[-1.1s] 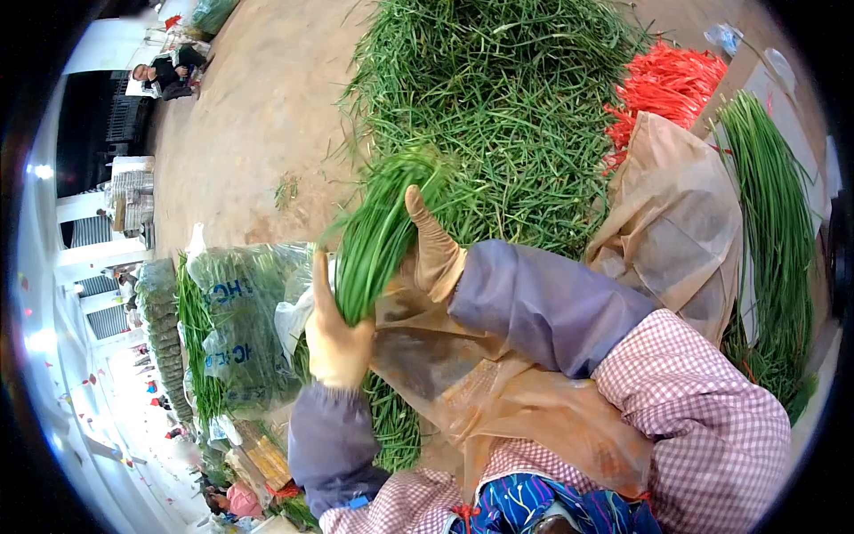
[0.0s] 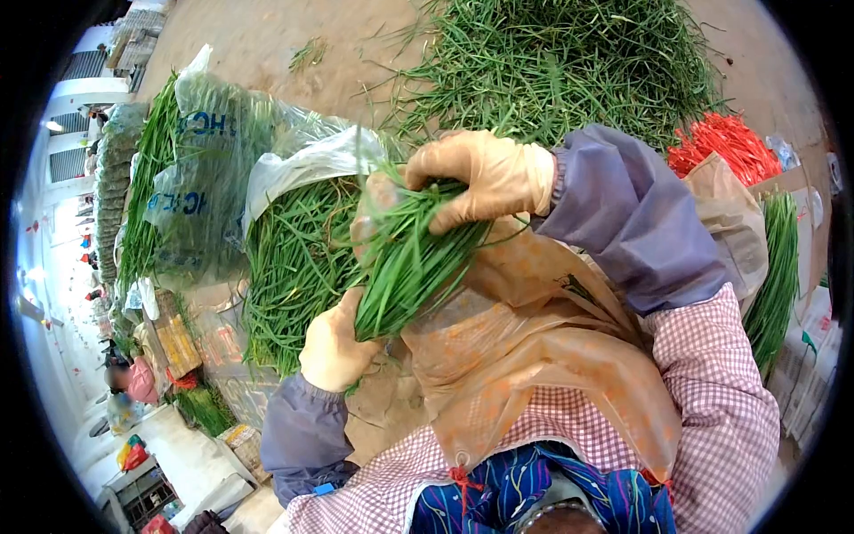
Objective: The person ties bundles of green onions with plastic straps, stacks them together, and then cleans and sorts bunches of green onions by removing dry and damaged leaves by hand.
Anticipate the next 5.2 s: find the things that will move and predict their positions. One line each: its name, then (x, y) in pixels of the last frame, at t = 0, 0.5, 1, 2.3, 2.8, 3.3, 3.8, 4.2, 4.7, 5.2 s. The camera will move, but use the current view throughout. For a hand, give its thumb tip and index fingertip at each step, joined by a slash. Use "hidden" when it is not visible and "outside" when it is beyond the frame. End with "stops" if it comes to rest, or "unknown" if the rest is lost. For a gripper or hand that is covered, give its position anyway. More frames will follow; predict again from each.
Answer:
bunch of green onions: (414, 260) (453, 227) (441, 230) (454, 277) (477, 262) (470, 262) (461, 258) (457, 258) (437, 264) (425, 259)
left hand: (379, 337)/(360, 287) (379, 326)/(371, 280) (390, 335)/(375, 284) (385, 331)/(371, 280) (394, 333)/(382, 286) (405, 342)/(385, 303) (403, 355)/(389, 301) (417, 353)/(390, 301) (402, 350)/(371, 319) (398, 340)/(404, 343)
right hand: (439, 227)/(414, 189) (635, 10)/(611, 9) (491, 163)/(488, 150) (438, 222)/(433, 209) (576, 124)/(575, 61) (638, 81)/(616, 79) (621, 107)/(612, 108) (598, 130)/(571, 105) (504, 202)/(488, 181) (486, 198)/(482, 188)

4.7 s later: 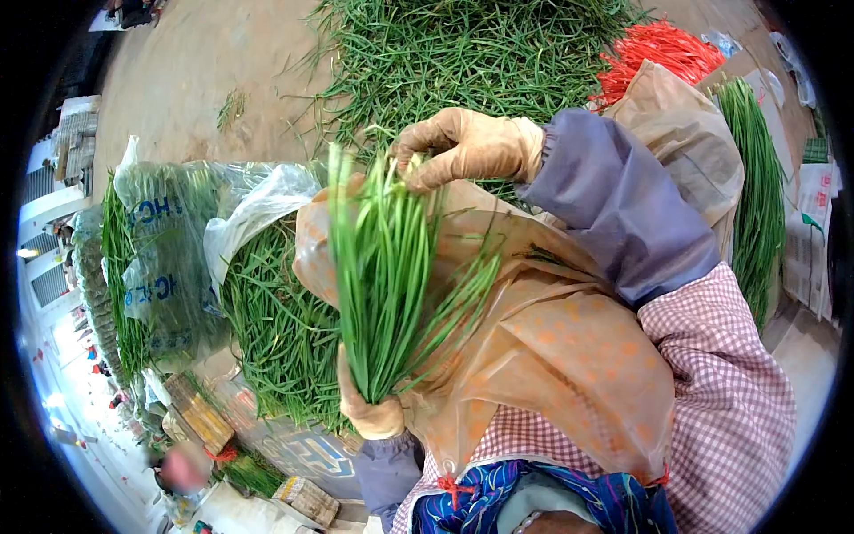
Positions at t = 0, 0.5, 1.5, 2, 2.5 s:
left hand: (379, 367)/(338, 347) (376, 357)/(383, 358) (390, 364)/(384, 351) (397, 368)/(390, 360) (391, 361)/(382, 348)
right hand: (411, 193)/(395, 176) (398, 194)/(393, 185) (345, 181)/(328, 178) (394, 222)/(393, 185) (397, 227)/(393, 186)

